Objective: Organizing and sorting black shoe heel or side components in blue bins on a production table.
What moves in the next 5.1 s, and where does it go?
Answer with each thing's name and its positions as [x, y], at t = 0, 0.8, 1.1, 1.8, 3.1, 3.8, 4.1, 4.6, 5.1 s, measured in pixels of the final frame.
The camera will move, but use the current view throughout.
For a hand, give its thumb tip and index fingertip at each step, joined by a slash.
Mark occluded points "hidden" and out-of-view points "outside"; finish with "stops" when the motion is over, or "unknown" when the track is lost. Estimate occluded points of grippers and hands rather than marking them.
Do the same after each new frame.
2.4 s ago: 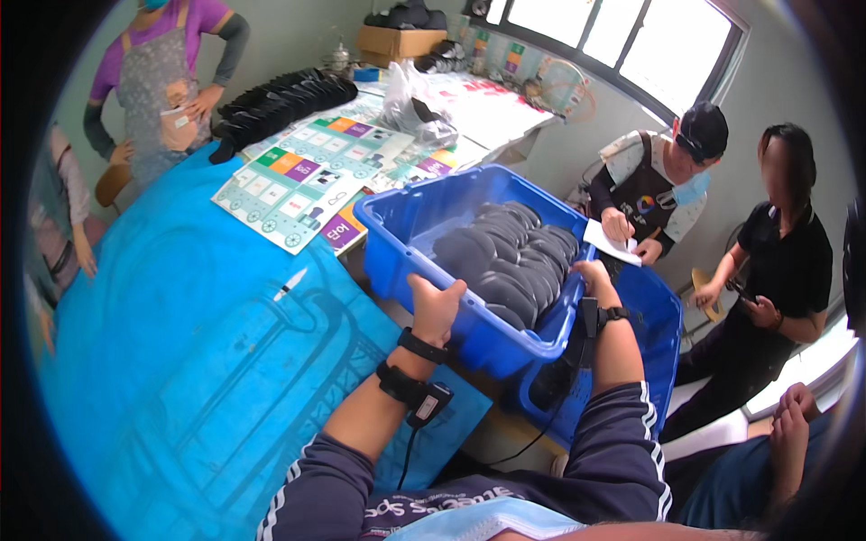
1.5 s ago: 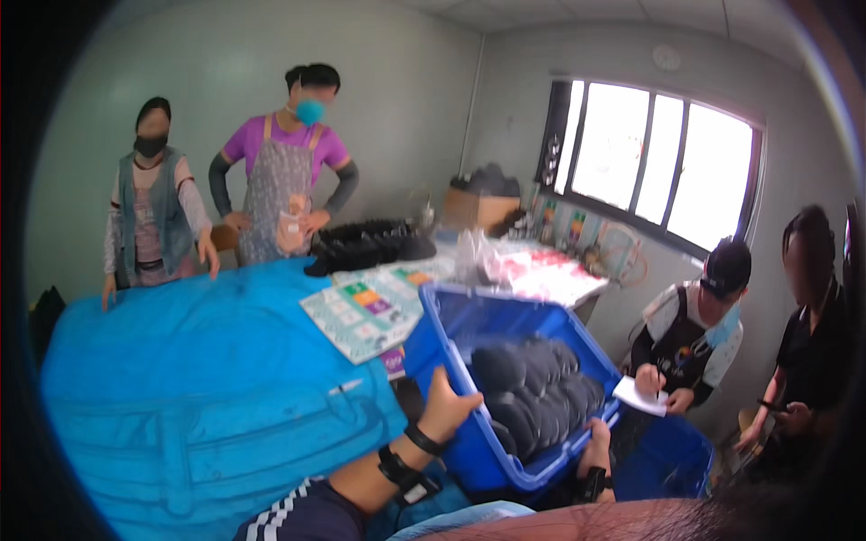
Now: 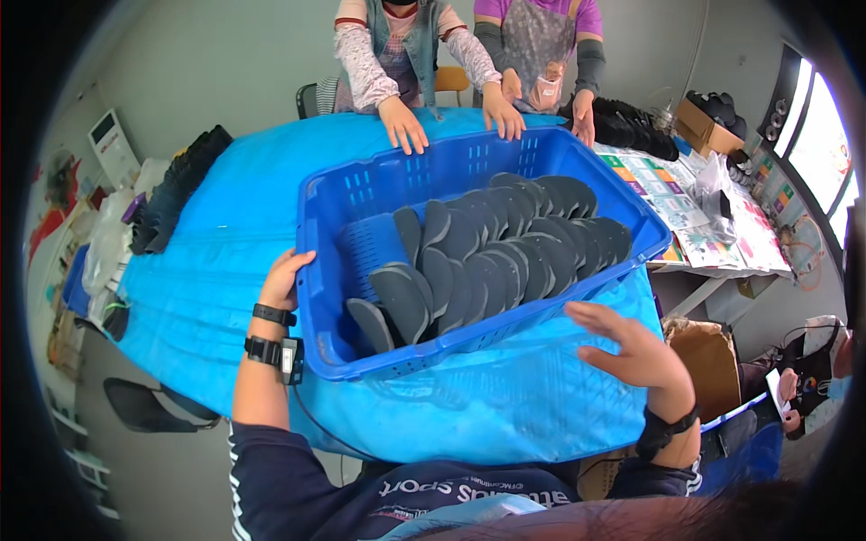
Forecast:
blue plastic bin with two rows of black pieces: [467, 254] [398, 146] stops
left hand: [310, 252]/[316, 249] [306, 410]/[302, 383] [317, 445]/[319, 425] [331, 366]/[335, 358] [289, 298]/[292, 292] [290, 304]/[283, 303] stops

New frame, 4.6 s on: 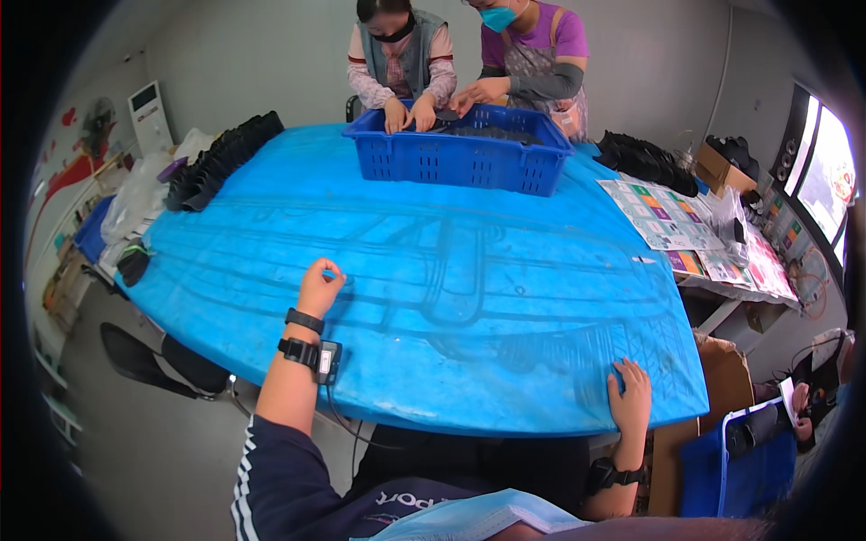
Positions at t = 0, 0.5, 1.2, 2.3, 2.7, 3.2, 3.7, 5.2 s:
blue plastic bin with one row of black pieces: [739, 463] [739, 463] [739, 463] [739, 463] [739, 463] [739, 463] [729, 496] [738, 489]
left hand: [343, 272]/[335, 271] [344, 273]/[335, 272] [344, 273]/[336, 273] [344, 275]/[336, 273] [316, 269]/[310, 269] [323, 270]/[318, 269] [697, 337]/[693, 328] [721, 458]/[733, 426]

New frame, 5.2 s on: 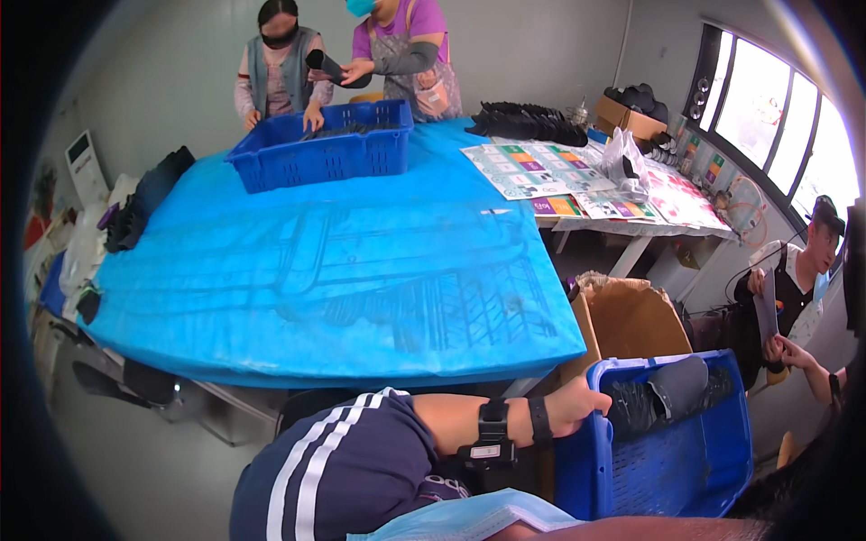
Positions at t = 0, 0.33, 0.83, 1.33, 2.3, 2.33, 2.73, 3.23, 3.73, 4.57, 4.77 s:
blue plastic bin with one row of black pieces: [656, 440] [653, 453] [514, 350] [346, 266] [335, 244] [330, 241] [318, 228] [314, 213] [310, 219] stops
left hand: [608, 405]/[623, 368] [582, 404]/[599, 352] [352, 307]/[375, 257] [247, 259]/[254, 234] [204, 225]/[216, 221] [196, 239]/[210, 231] [176, 285]/[195, 266] [187, 257]/[194, 234] [171, 267]/[168, 251] [328, 319]/[336, 302] [329, 319]/[336, 304]
right hand: outside/[671, 538] outside [664, 512]/[687, 477] [529, 352]/[535, 326] [331, 331]/[321, 304] [363, 317]/[357, 293] [545, 223]/[551, 215] [475, 227]/[495, 211] [420, 275]/[427, 246] [354, 323]/[336, 309] [354, 325]/[336, 312]

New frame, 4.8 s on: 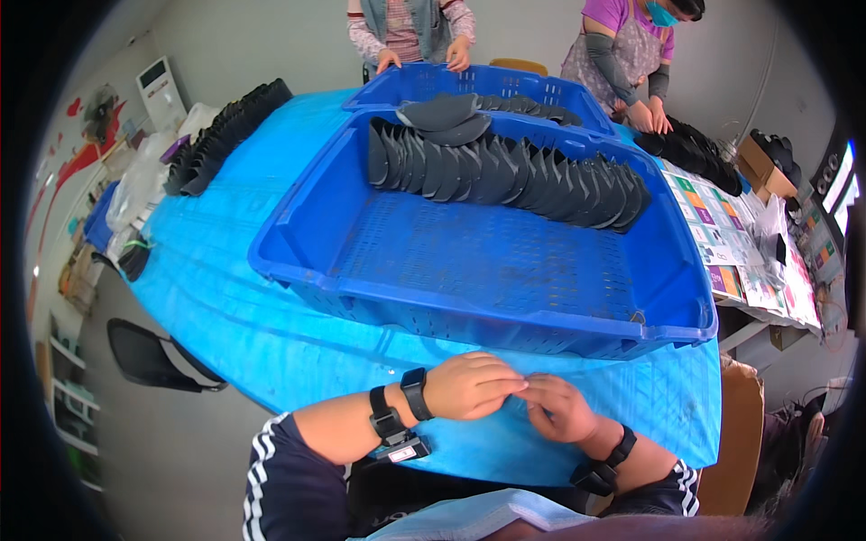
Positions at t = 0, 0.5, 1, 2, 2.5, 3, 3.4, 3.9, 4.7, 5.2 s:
small stack of black shoe heel pieces: [444, 119] [444, 119] [444, 119] [444, 91] [449, 88] [445, 96] [446, 94] [449, 71] [430, 58] [410, 45]
left hand: [502, 391]/[522, 381] [502, 399]/[526, 390] [381, 90]/[373, 96] [430, 147]/[430, 96] [429, 135]/[442, 92] [433, 159]/[429, 106] [435, 159]/[429, 100] [434, 136]/[409, 73] [425, 127]/[409, 67] [436, 89]/[411, 84]
right hand: [533, 403]/[518, 388] [536, 398]/[526, 394] [504, 83]/[503, 78] [465, 135]/[475, 120] [476, 141]/[468, 119] [455, 130]/[452, 118] [458, 129]/[456, 123] [477, 103]/[479, 96] [462, 103]/[463, 88] [439, 125]/[438, 100]

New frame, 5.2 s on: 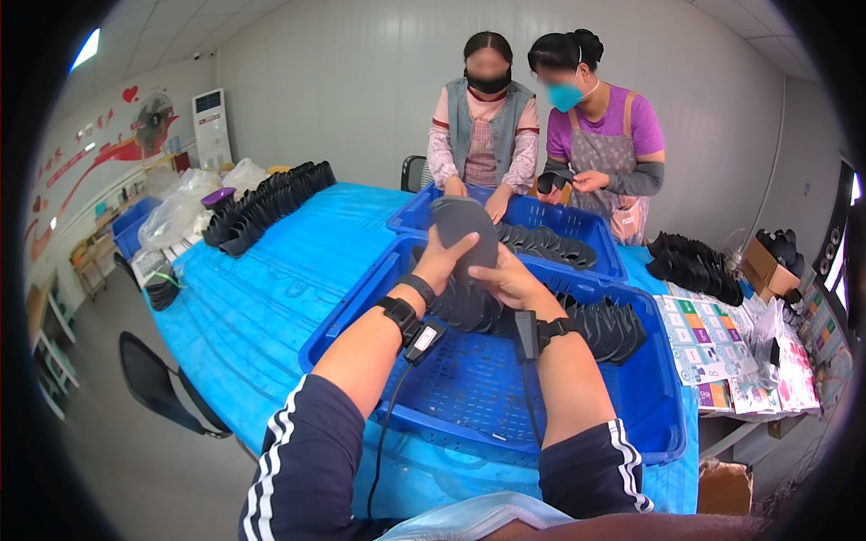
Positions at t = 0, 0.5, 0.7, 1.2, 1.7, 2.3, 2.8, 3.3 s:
small stack of black shoe heel pieces: [465, 237] [476, 250] [478, 246] [510, 247] [506, 250] [506, 252] [487, 260] [480, 265]
left hand: [474, 232]/[452, 217] [456, 254]/[450, 200] [451, 248]/[452, 206] [476, 276]/[490, 237] [471, 269]/[485, 230] [465, 253]/[455, 219] [464, 273]/[455, 241] [451, 276]/[458, 243]
right hand: [472, 266]/[474, 239] [495, 256]/[502, 251] [499, 249]/[505, 245] [553, 240]/[557, 238] [539, 230]/[537, 229] [538, 245]/[539, 237] [510, 257]/[521, 236] [502, 274]/[497, 252]

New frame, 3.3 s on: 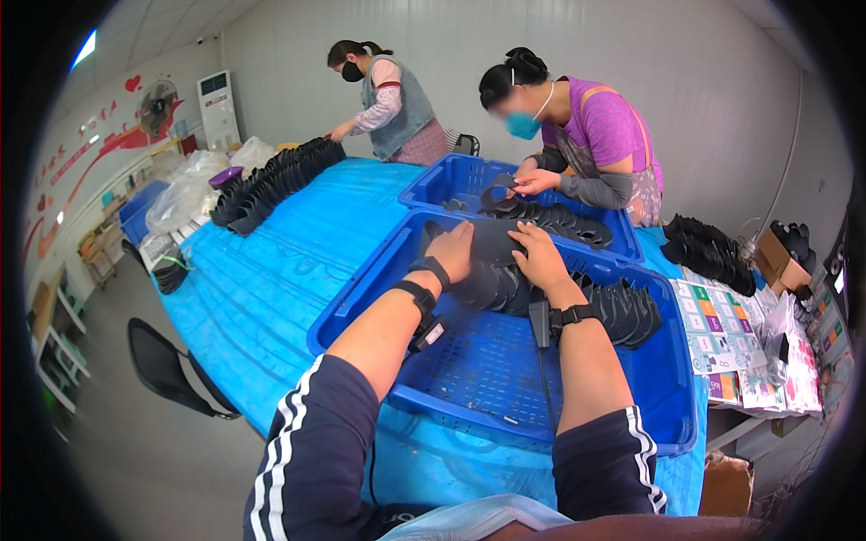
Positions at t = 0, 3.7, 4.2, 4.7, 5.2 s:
small stack of black shoe heel pieces: [492, 242] [499, 239] [498, 236] [518, 199] [494, 221]
left hand: [464, 253]/[471, 219] [402, 257]/[384, 230] [402, 255]/[383, 229] [405, 257]/[387, 234] [410, 251]/[401, 225]

